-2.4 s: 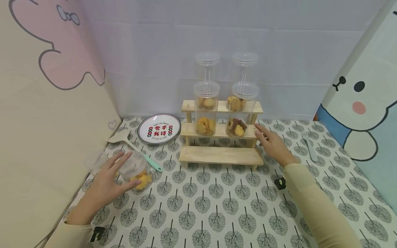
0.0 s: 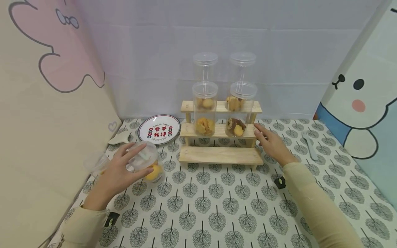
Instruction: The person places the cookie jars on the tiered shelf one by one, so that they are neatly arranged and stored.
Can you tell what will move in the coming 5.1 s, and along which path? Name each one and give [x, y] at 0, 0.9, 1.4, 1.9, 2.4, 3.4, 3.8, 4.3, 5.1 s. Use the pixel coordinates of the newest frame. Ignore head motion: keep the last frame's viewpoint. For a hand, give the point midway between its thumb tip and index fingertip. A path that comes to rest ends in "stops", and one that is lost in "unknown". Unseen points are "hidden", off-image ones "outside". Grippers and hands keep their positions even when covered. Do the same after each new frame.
wide short clear cookie jar: [148, 162] [198, 146] [219, 148] [235, 148] [240, 148] stops
left hand: [148, 157] [200, 144] [223, 145] [239, 145] [245, 145] [246, 142] [246, 142] [246, 142] [209, 143]

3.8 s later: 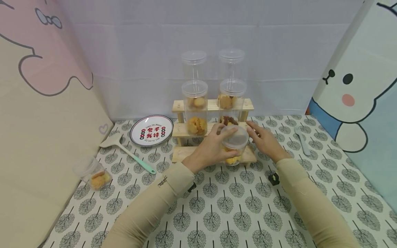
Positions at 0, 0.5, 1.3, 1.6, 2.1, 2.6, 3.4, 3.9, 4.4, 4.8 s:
small narrow clear cookie jar: [95, 174] [95, 174] [95, 174] [95, 174] [95, 174] [95, 174] [89, 173] [89, 174] [89, 174] [95, 164]
left hand: [238, 141] [238, 141] [201, 143] [162, 144] [99, 154] [91, 164] [93, 165] [93, 165] [93, 165] [102, 156]

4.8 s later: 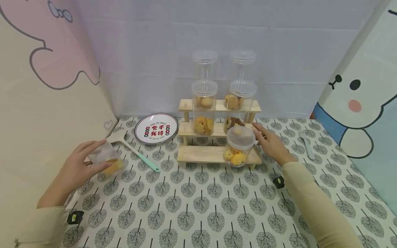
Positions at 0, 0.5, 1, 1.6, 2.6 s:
small narrow clear cookie jar: [107, 160] [141, 144] [182, 143] [203, 145] hidden
left hand: [108, 153] [144, 140] [185, 136] [206, 141] unknown

